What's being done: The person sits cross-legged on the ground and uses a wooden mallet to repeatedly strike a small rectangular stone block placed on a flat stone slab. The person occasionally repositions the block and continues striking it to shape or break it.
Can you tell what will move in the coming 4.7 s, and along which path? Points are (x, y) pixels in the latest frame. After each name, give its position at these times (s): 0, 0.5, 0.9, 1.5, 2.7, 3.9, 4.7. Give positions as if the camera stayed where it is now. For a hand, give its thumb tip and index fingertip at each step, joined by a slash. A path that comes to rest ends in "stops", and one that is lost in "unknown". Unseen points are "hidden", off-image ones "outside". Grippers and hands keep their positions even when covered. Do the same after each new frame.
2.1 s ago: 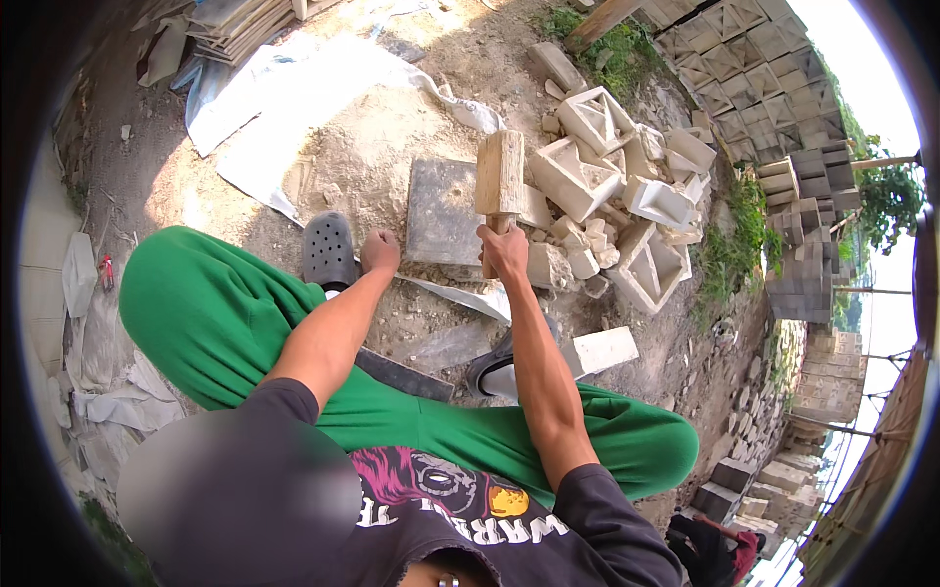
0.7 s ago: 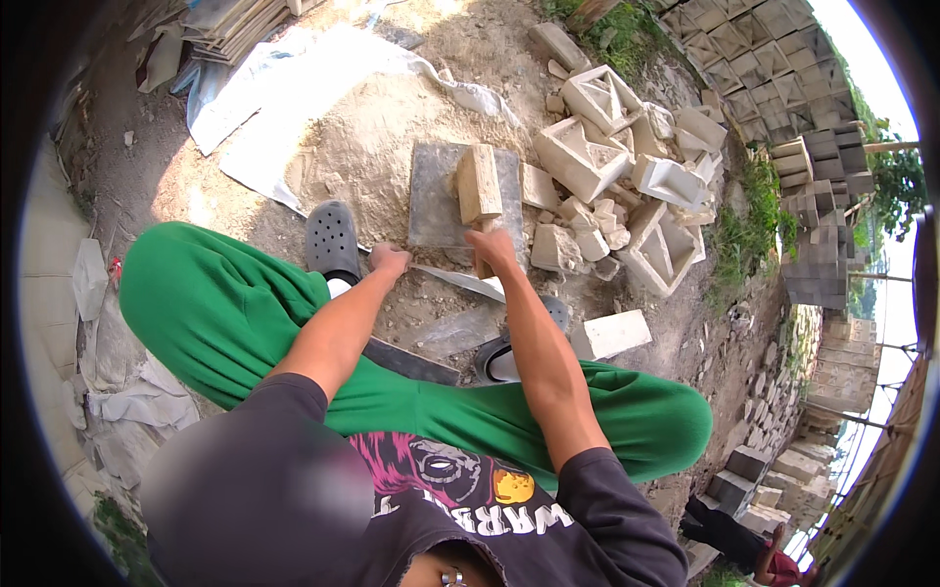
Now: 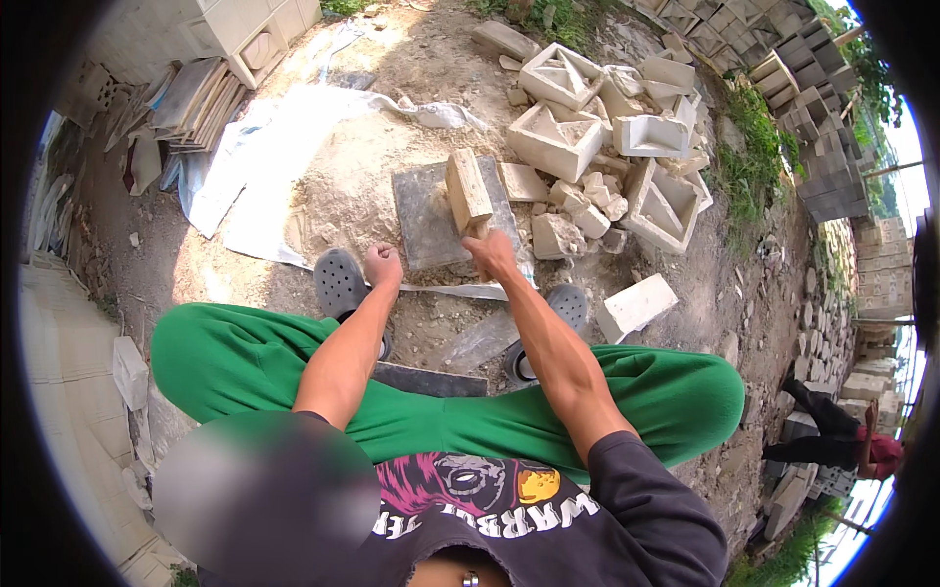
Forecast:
left hand: (396, 248)/(393, 248) (400, 268)/(398, 266) (415, 277)/(410, 276) (450, 292)/(452, 286) (448, 236)/(439, 227) (432, 256)/(427, 243) (434, 257)/(429, 243)

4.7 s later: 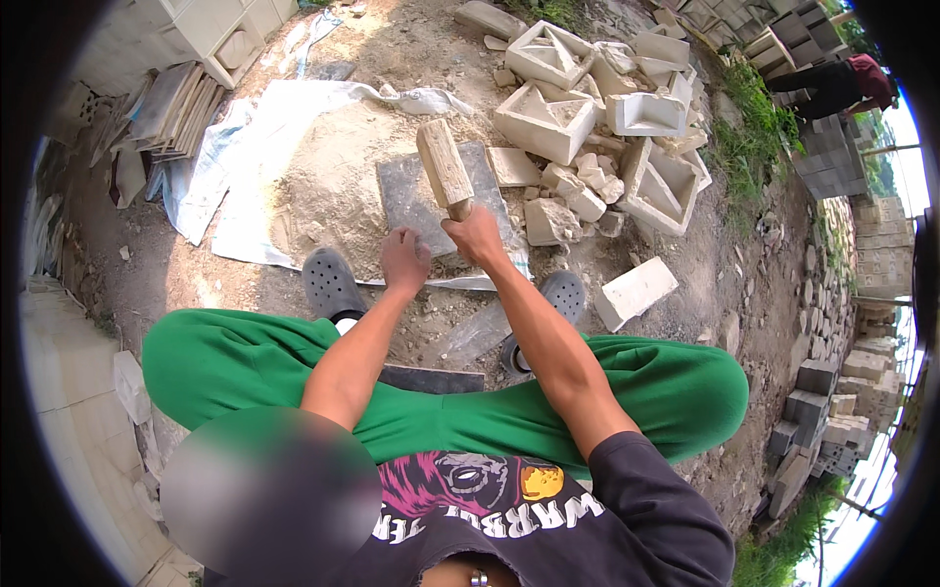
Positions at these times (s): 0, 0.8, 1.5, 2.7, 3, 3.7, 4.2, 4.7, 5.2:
wooden mallet: (445, 169) (433, 186) (469, 175) (479, 192) (489, 191) (468, 203) (467, 218) (477, 200) (489, 188)
small pale stone chunk: (504, 76) (504, 76) (504, 76) (504, 76) (504, 76) (504, 76) (504, 78) (451, 126) (433, 199)
left hand: (423, 248)/(417, 234) (423, 251)/(415, 235) (423, 253)/(412, 238) (446, 253)/(431, 228) (462, 236)/(456, 207) (446, 124)/(438, 109) (500, 94)/(490, 77) (459, 132)/(437, 127) (443, 213)/(427, 186)
right hand: (447, 227)/(462, 230) (443, 230)/(458, 237) (461, 226)/(474, 235) (474, 242)/(487, 246) (478, 239)/(483, 250) (463, 248)/(469, 258) (456, 246)/(465, 256) (467, 245)/(477, 256) (479, 237)/(486, 242)

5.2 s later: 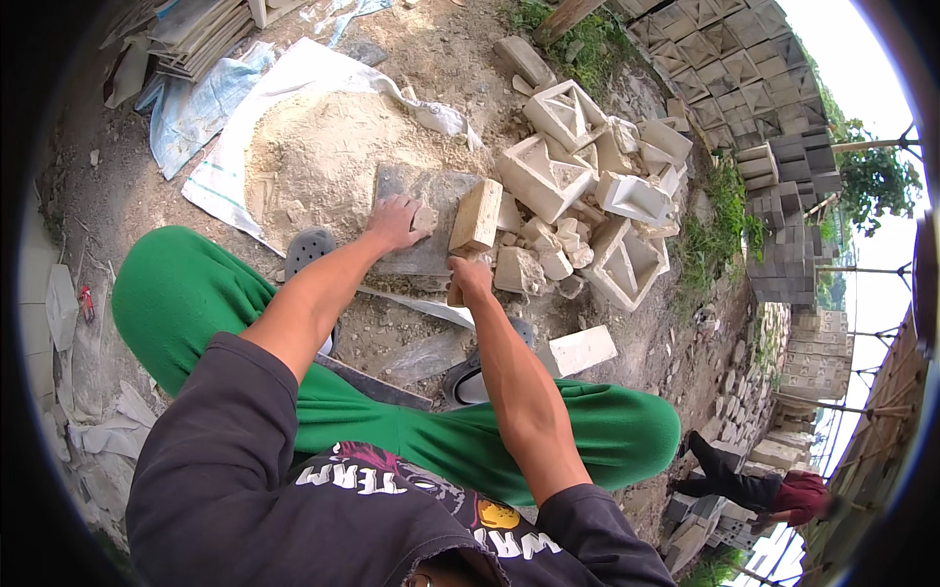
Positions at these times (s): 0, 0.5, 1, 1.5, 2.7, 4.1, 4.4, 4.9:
wooden mallet: (474, 223) (472, 235) (468, 234) (448, 218) (448, 203) (435, 204) (446, 182) (459, 175)
small pale stone chunk: (425, 219) (415, 232) (410, 227) (410, 223) (408, 221) (399, 223) stops
left hand: (426, 234)/(418, 202) (410, 248)/(408, 219) (420, 240)/(402, 219) (411, 220)/(399, 225) (401, 219)/(392, 214) (393, 223)/(386, 215) stops
right hand: (451, 266)/(456, 272) (445, 274)/(448, 284) (443, 276)/(447, 280) (432, 263)/(440, 269) (441, 256)/(448, 254) (417, 251)/(425, 266) (421, 232)/(424, 241) (431, 229)/(433, 236)

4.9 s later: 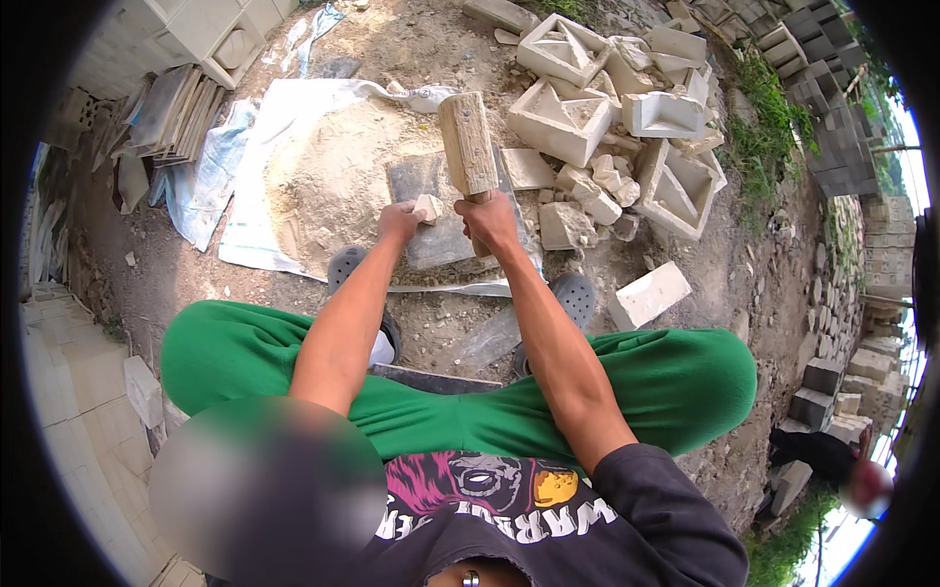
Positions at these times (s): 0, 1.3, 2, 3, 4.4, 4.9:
wooden mallet: (468, 150) (469, 195) (470, 174) (474, 199) (471, 197) (466, 205)
small pale stone chunk: (427, 208) (436, 202) (437, 206) (437, 200) (446, 212) (439, 213)
left hand: (425, 213)/(419, 207) (433, 208)/(427, 201) (431, 211)/(425, 204) (429, 205)/(428, 190) (434, 221)/(418, 222) (431, 218)/(421, 224)
right hand: (458, 212)/(463, 218) (464, 244)/(469, 250) (463, 228)/(470, 234) (469, 249)/(476, 258) (469, 244)/(480, 247) (472, 250)/(481, 258)

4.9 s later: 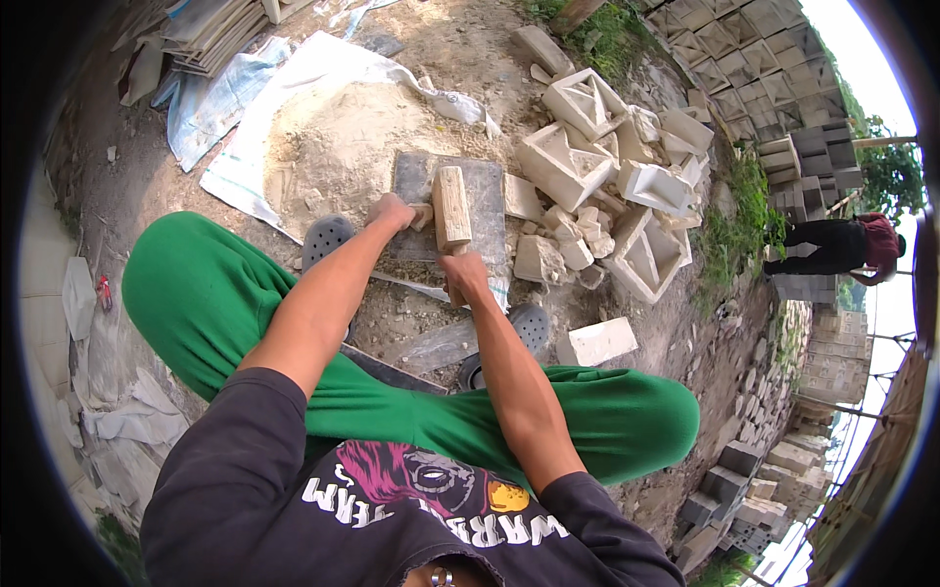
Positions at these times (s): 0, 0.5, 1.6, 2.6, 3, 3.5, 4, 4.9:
wooden mallet: (451, 213) (450, 215) (455, 214) (447, 214) (460, 185) (451, 209) (476, 204) (467, 191)
left hand: (411, 217)/(399, 220) (410, 214)/(400, 208) (413, 211)/(401, 194) (419, 189)/(425, 182) (408, 195)/(408, 185) (400, 217)/(396, 203) (384, 249)/(381, 230) (387, 212)/(383, 207)
right hand: (445, 256)/(450, 266) (436, 264)/(443, 275) (446, 259)/(456, 267) (427, 256)/(430, 268) (443, 234)/(449, 242) (444, 259)/(456, 266) (452, 252)/(459, 262) (445, 245)/(454, 249)

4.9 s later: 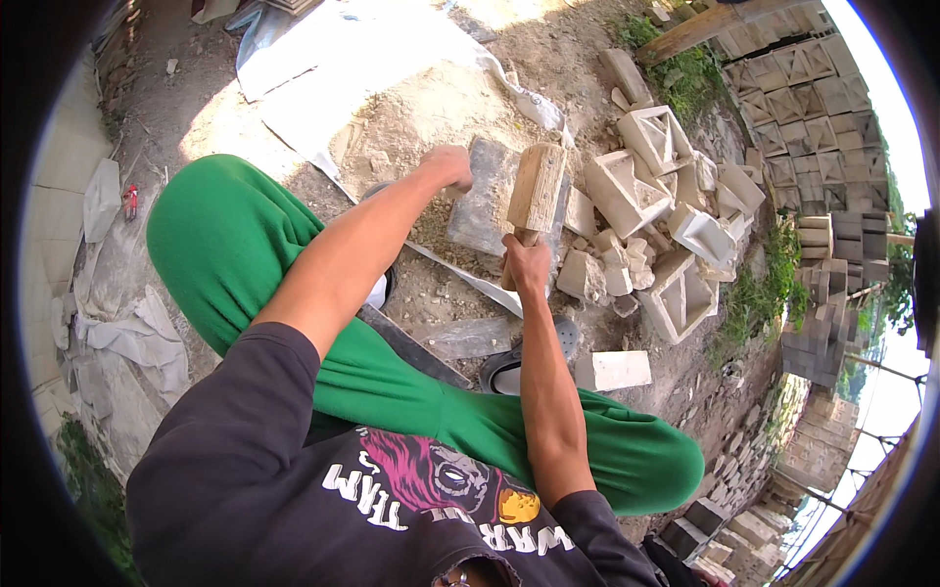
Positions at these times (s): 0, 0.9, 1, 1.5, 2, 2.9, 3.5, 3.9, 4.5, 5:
wooden mallet: (536, 194) (525, 215) (523, 210) (563, 181) (570, 179) (564, 197) (514, 204) (555, 180) (552, 170) (537, 181)
left hand: (454, 192)/(449, 186) (483, 199)/(476, 186) (480, 199)/(474, 187) (478, 197)/(476, 185) (477, 198)/(478, 187) (478, 199)/(479, 189) (482, 198)/(461, 187) (479, 186)/(481, 174) (480, 188)/(488, 176) (469, 202)/(480, 194)
right hand: (503, 240)/(508, 246) (498, 255)/(501, 264) (498, 254)/(500, 263) (520, 225)/(523, 235) (525, 218)/(523, 227) (517, 231)/(515, 240) (486, 249)/(487, 262) (520, 228)/(521, 234) (518, 217)/(517, 224) (505, 232)/(505, 240)

